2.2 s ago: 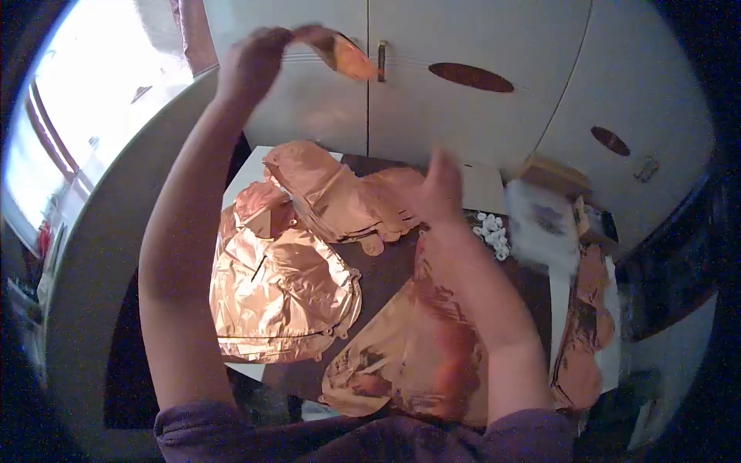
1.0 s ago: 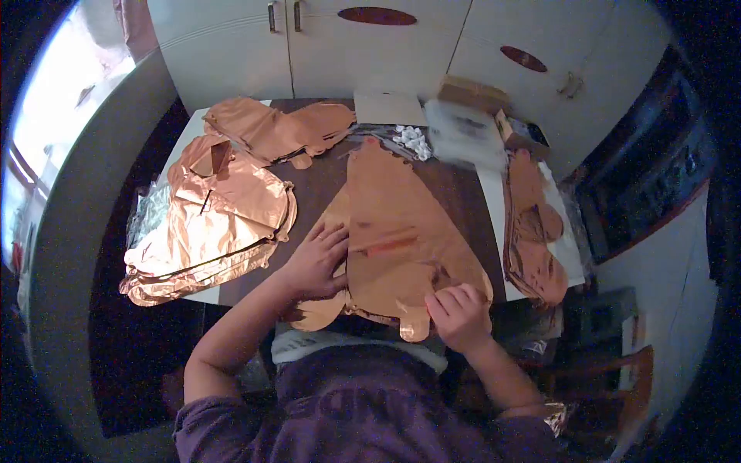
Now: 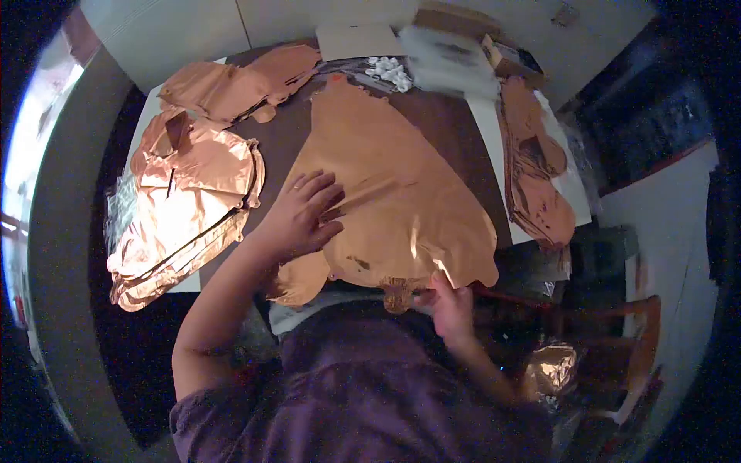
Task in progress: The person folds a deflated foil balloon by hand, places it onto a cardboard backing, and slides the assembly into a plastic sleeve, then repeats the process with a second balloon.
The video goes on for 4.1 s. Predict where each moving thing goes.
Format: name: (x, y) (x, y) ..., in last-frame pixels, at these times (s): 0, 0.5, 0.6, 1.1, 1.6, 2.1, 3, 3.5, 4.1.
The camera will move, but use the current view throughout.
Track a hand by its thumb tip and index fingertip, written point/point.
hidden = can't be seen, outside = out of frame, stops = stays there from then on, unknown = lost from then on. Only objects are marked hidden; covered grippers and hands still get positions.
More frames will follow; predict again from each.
large triangular rose-gold foil balloon: (376, 199) (385, 194) (389, 195) (385, 180) (379, 169) (382, 168) (377, 168) (379, 168) (384, 172)
L-shaped rose-gold foil balloon: (370, 218) (390, 217) (392, 218) (399, 220) (401, 219) (393, 223) (385, 224) (386, 227) (395, 229)
left hand: (336, 226)/(338, 190) (376, 223)/(383, 191) (376, 221)/(382, 190) (390, 230)/(402, 205) (390, 230)/(405, 198) (389, 229)/(408, 198) (370, 227)/(400, 198) (399, 225)/(415, 201) (393, 229)/(408, 201)
right hand: (438, 272)/(432, 266) (458, 258)/(455, 250) (457, 257)/(455, 249) (458, 252)/(455, 249) (457, 253)/(455, 256) (424, 269)/(429, 255) (418, 241)/(415, 210) (416, 240)/(416, 211) (432, 276)/(424, 254)

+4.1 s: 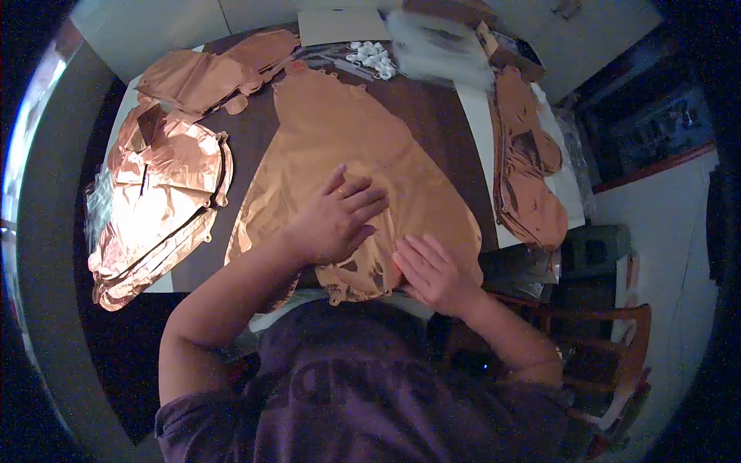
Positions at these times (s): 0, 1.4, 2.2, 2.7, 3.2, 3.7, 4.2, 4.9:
large triangular rose-gold foil balloon: (359, 168) (351, 168) (344, 165) (332, 159) (330, 157) (321, 184) (338, 185) (345, 189)
L-shaped rose-gold foil balloon: (368, 231) (356, 213) (352, 208) (351, 208) (348, 209) (346, 216) (344, 218) (343, 234)
left hand: (367, 231)/(384, 202) (350, 224)/(344, 190) (350, 224)/(347, 188) (350, 226)/(347, 191) (338, 219)/(337, 181) (282, 223)/(273, 181) (335, 182)/(334, 147) (345, 219)/(339, 150)
right hand: (408, 283)/(399, 259) (391, 133)/(407, 121) (387, 134)/(399, 124) (373, 144)/(366, 121) (368, 155)/(354, 126) (371, 156)/(361, 125) (370, 155)/(360, 124) (417, 164)/(435, 138)

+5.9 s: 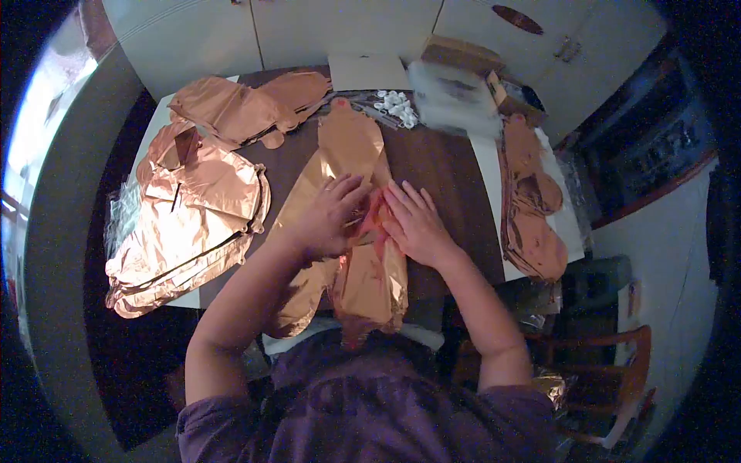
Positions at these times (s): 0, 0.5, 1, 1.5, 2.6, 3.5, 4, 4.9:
large triangular rose-gold foil balloon: (365, 226) (354, 229) (355, 227) (355, 225) (345, 226) (358, 216) (363, 216) (363, 208)
left hand: (361, 228)/(365, 185) (335, 217)/(331, 181) (375, 193)/(382, 171) (382, 178)/(386, 158) (294, 301)/(287, 281) (363, 241)/(337, 197) (352, 230)/(338, 194) (360, 217)/(335, 172)
right hand: (385, 224)/(388, 190) (378, 229)/(384, 190) (376, 233)/(384, 191) (383, 271)/(389, 221) (380, 222)/(378, 183) (382, 213)/(379, 185) (345, 302)/(339, 275) (378, 230)/(381, 212)

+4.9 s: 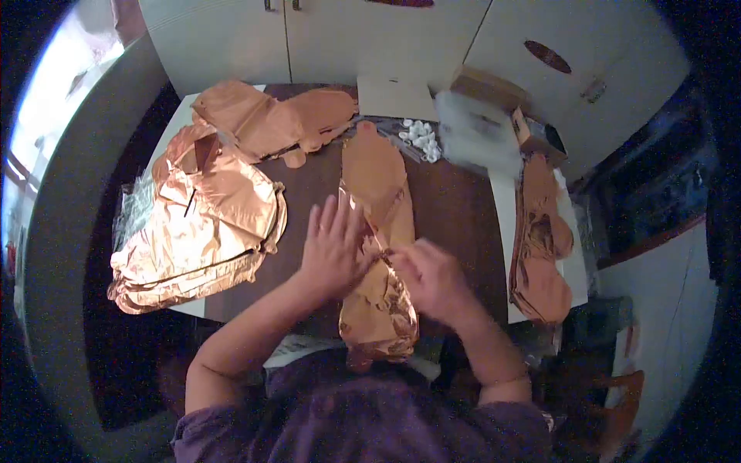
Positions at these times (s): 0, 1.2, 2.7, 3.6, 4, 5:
large triangular rose-gold foil balloon: (380, 243) (379, 232) (379, 326) (373, 261) (365, 248) (381, 216)
cardboard backing card printed FALL: hidden (414, 31) (371, 269) (361, 264) (354, 263) (388, 299)
left hand: (375, 250)/(355, 203) (382, 269)/(360, 217) (348, 312)/(356, 284) (346, 301)/(342, 256) (381, 340)/(384, 286) (356, 385)/(370, 367)
right hand: (392, 269)/(397, 250) (437, 47)/(439, 48) (410, 338)/(405, 327) (403, 292)/(422, 255) (412, 263)/(432, 227) (447, 273)/(448, 273)

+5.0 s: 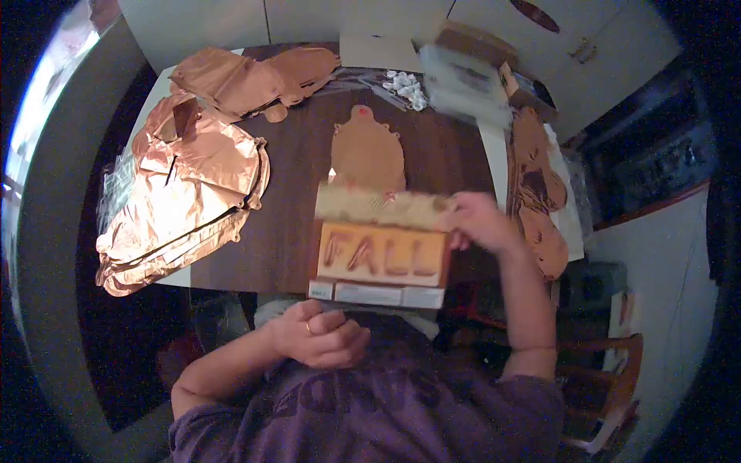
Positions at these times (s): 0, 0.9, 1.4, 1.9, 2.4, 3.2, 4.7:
large triangular rose-gold foil balloon: (368, 162) (375, 143) (361, 235) (366, 240) (382, 264) (421, 225) (375, 228)
cardboard backing card printed FALL: (380, 249) (370, 244) (369, 246) (372, 247) (384, 276) (443, 236) (379, 251)
left hand: (352, 344)/(365, 322) (354, 264)/(373, 228) (324, 239)/(339, 177) (344, 268)/(355, 208) (356, 306)/(365, 242) (426, 266)/(412, 206) (344, 311)/(353, 267)
right hand: (441, 219)/(442, 219) (386, 184)/(392, 179) (402, 249)/(390, 230) (380, 249)/(397, 197) (392, 305)/(387, 272) (429, 282)/(441, 251) (353, 307)/(356, 252)

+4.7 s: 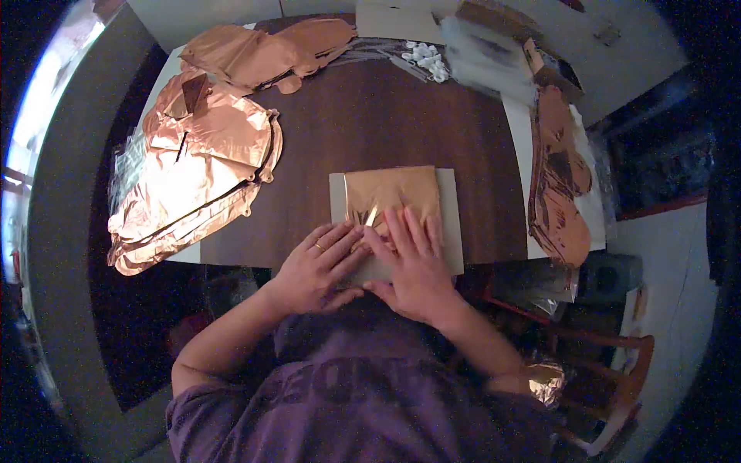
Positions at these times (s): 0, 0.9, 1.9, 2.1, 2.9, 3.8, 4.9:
large triangular rose-gold foil balloon: (391, 203) (394, 216) (399, 229) (401, 228) (401, 228) (413, 236) (396, 230)
cardboard backing card printed FALL: (396, 227) (394, 231) (396, 245) (398, 247) (398, 248) (407, 253) (398, 249)
left hand: (357, 289)/(367, 243) (393, 251)/(389, 185) (379, 273)/(380, 197) (379, 273)/(380, 197) (380, 271)/(379, 199) (404, 268)/(399, 203) (354, 246)/(334, 200)
right hand: (366, 285)/(371, 227) (397, 212)/(415, 171) (475, 287)/(464, 284) (460, 293)/(447, 290) (420, 268)/(419, 264) (430, 278)/(429, 268) (417, 274)/(418, 257)

